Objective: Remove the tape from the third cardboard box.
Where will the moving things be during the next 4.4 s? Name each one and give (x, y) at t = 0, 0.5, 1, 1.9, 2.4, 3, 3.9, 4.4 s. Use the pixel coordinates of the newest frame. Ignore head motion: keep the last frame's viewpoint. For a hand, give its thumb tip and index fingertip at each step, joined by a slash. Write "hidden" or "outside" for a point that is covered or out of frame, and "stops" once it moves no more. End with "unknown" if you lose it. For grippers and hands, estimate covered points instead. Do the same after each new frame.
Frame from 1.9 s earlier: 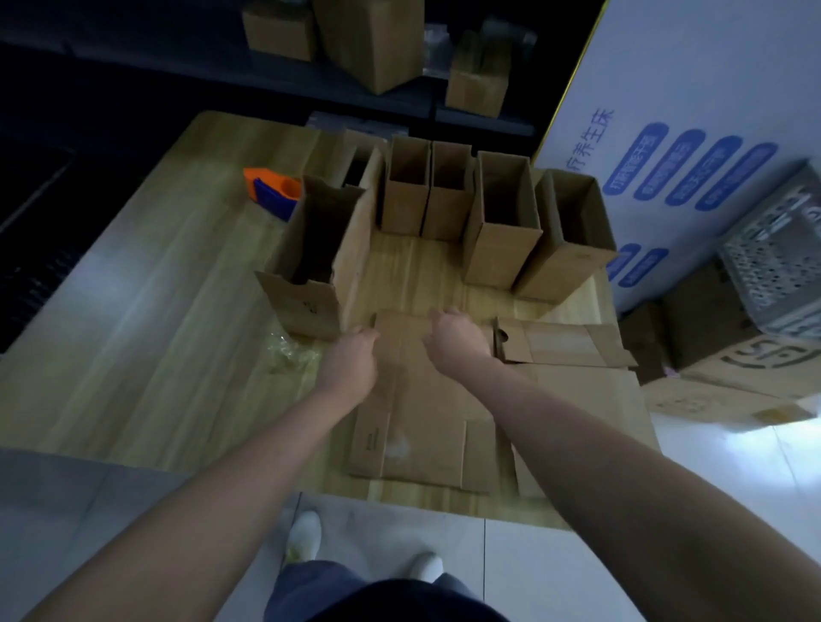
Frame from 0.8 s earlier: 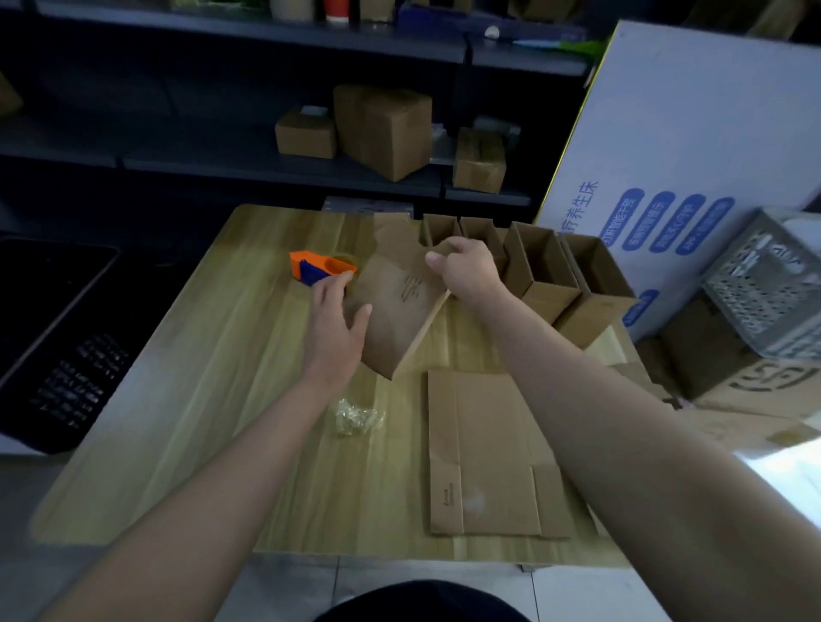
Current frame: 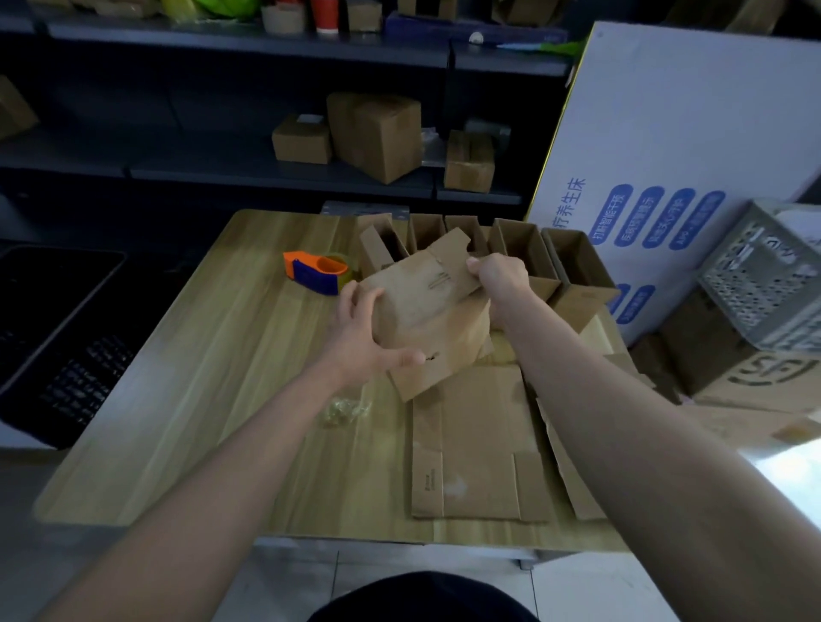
brown cardboard box with white label: (427, 314) (443, 339) (451, 331) (455, 353) (458, 353) (456, 350) (453, 351) (447, 351)
left hand: (424, 355)/(382, 287) (406, 297)/(378, 292) (378, 301)/(377, 315) (396, 349)/(398, 345) (401, 344)/(403, 347) (401, 338)/(403, 338) (401, 334)/(402, 340) (392, 345)/(392, 349)
right hand: (472, 263)/(473, 264) (496, 261)/(499, 278) (483, 292)/(484, 293) (478, 300)/(495, 301) (485, 299)/(501, 303) (482, 295)/(496, 301) (477, 296)/(489, 303) (465, 295)/(479, 300)

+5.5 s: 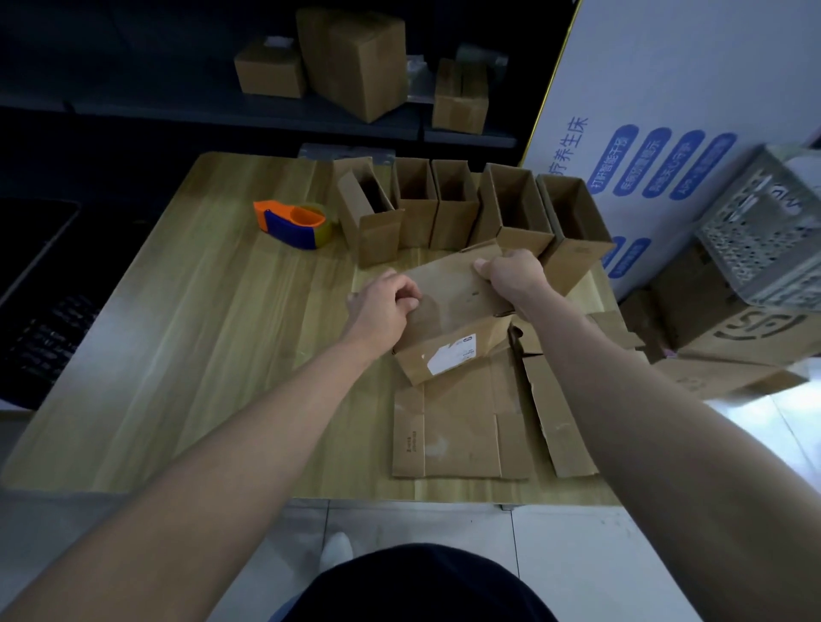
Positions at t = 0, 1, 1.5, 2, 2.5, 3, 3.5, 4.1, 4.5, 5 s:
left hand: (413, 296)/(421, 297) (423, 313)/(413, 305) (398, 303)/(403, 285) (393, 303)/(401, 296) (400, 300)/(405, 305) (387, 290)/(390, 284) (402, 284)/(399, 288) (403, 296)/(404, 298) (403, 298)/(401, 306) (399, 306)/(400, 315)
right hand: (477, 258)/(488, 267) (464, 250)/(476, 261) (466, 253)/(479, 260) (461, 251)/(473, 260) (461, 252)/(472, 259) (481, 253)/(496, 260) (497, 257)/(513, 263) (491, 257)/(505, 261) (491, 258)/(510, 258) (479, 256)/(497, 254)

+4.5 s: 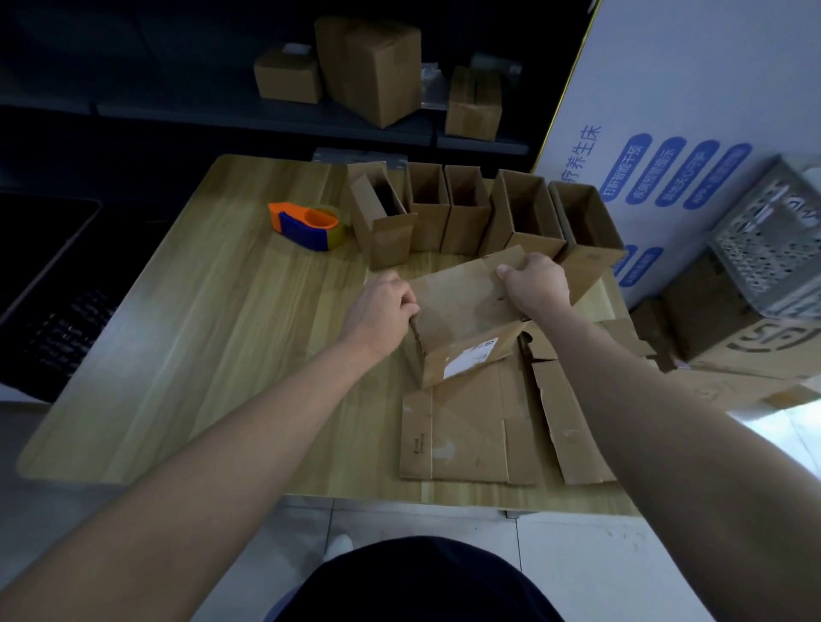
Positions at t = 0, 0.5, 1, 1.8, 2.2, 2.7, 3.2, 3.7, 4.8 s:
brown cardboard box with white label: (467, 315) (460, 315) (457, 316) (453, 317) (461, 319) (455, 329) (444, 308) (434, 310) (473, 292)
strip of clear packing tape: hidden hidden hidden hidden (402, 299) (406, 293) (369, 286) (404, 281) (315, 282)
left hand: (415, 300)/(413, 308) (411, 308)/(412, 317) (416, 313)/(412, 308) (419, 312)/(422, 316) (398, 295)/(394, 292) (397, 280)/(400, 273) (348, 279)/(350, 267) (399, 283)/(390, 283) (265, 297)/(275, 290)
right hand: (503, 262)/(522, 262) (491, 260)/(508, 259) (485, 260)/(503, 260) (486, 256)/(501, 260) (511, 269)/(530, 273) (427, 357)/(423, 252) (449, 321)/(469, 228) (440, 336)/(467, 251) (474, 314)/(499, 221)

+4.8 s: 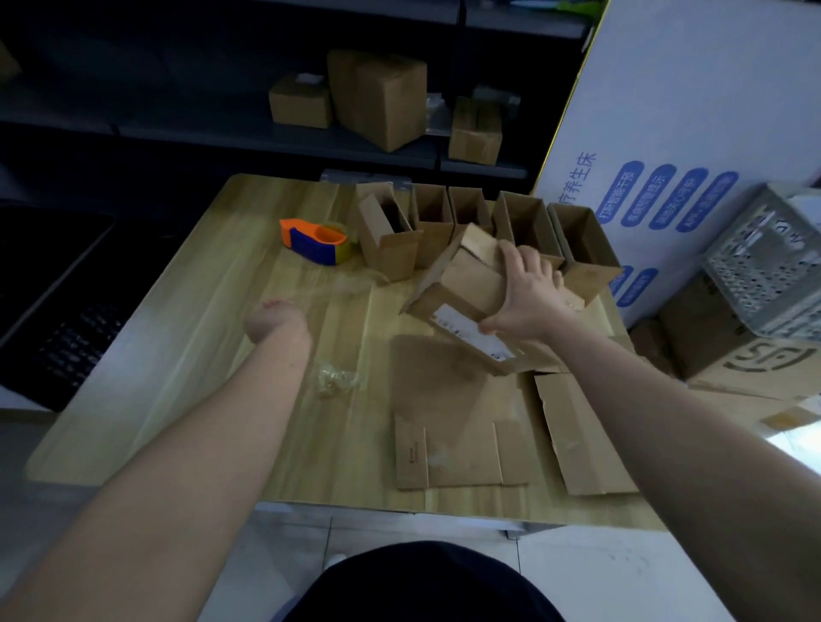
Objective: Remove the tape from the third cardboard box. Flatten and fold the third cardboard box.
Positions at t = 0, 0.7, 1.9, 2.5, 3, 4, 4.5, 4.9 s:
brown cardboard box with white label: (477, 304) (449, 317) (434, 340) (441, 342) (446, 337) (436, 312) (426, 283) (416, 292)
strip of clear packing tape: (327, 292) (330, 377) (341, 383) hidden hidden hidden hidden hidden
left hand: (278, 306)/(287, 300) (336, 401)/(354, 375) (336, 320)/(343, 312) (406, 300)/(375, 290) (408, 306)/(389, 301) (394, 303)/(382, 304) (372, 280)/(370, 286) (343, 254)/(362, 269)
right hand: (478, 325)/(502, 237) (452, 337)/(473, 251) (419, 365)/(413, 282) (477, 301)/(485, 280) (481, 277)/(493, 292) (460, 304)/(507, 272) (476, 271)/(481, 261) (475, 302)/(472, 317)

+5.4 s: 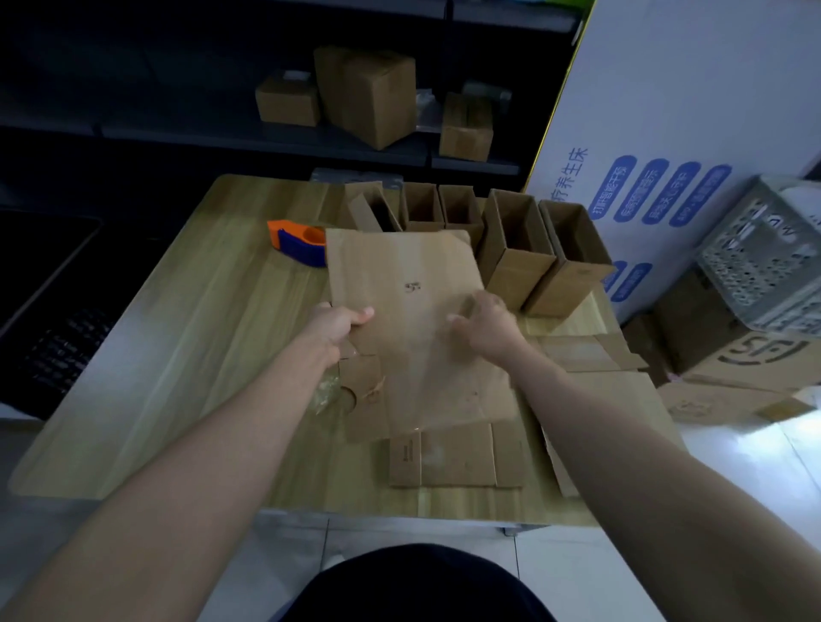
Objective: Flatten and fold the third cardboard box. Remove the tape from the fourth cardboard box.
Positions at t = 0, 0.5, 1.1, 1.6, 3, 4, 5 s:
brown cardboard box with white label: (413, 331) (423, 386) (454, 406) (505, 388) (586, 407) (607, 418) (592, 420)
plain brown cardboard box: (514, 247) (514, 247) (514, 247) (514, 247) (514, 247) (514, 247) (495, 238)
left hand: (376, 315)/(358, 309) (392, 399)/(373, 383) (420, 406)/(397, 393) (471, 382)/(448, 377) (547, 405)/(528, 398) (562, 385)/(545, 374) (459, 279)/(436, 242)
right hand: (447, 315)/(475, 294) (456, 362)/(484, 361) (494, 399)/(508, 402) (545, 371)/(569, 363) (610, 378)/(644, 376) (612, 338)/(616, 317) (535, 179)/(533, 182)

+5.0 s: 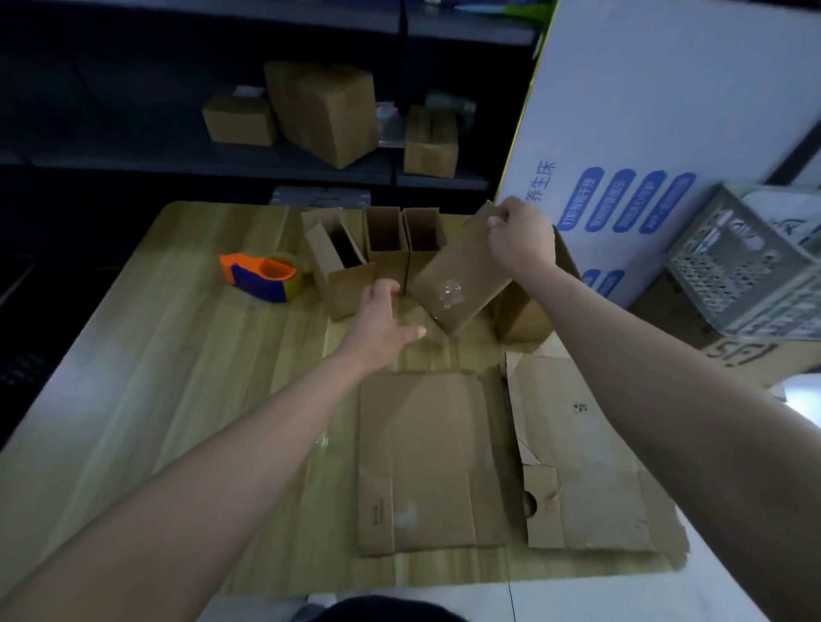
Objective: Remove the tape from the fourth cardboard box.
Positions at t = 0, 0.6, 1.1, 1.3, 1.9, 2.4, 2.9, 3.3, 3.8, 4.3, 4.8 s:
plain brown cardboard box: (464, 269) (434, 357) (446, 383) (453, 386) (466, 377) (450, 377) (449, 376) (444, 390) (437, 383) (426, 349) (411, 359)
strip of clear packing tape: (448, 294) hidden hidden hidden (410, 315) (435, 344) (420, 334) (415, 347) (374, 323) (235, 345) (296, 441)
left hand: (425, 326)/(399, 283) (393, 345)/(389, 328) (405, 371)/(403, 377) (407, 359)/(410, 367) (416, 321)/(420, 314) (400, 337)/(416, 337) (400, 324)/(398, 331) (385, 335)/(392, 337) (368, 328)/(365, 329) (188, 368)/(191, 358) (301, 459)/(302, 437)
right hand: (501, 212)/(499, 214) (479, 293)/(477, 297) (452, 332)/(479, 323) (477, 341)/(509, 328) (432, 395)/(446, 287) (452, 393)/(492, 312) (475, 403)/(514, 333) (447, 423)/(471, 331) (429, 405)/(455, 327) (428, 383)/(452, 300) (411, 396)/(438, 312)

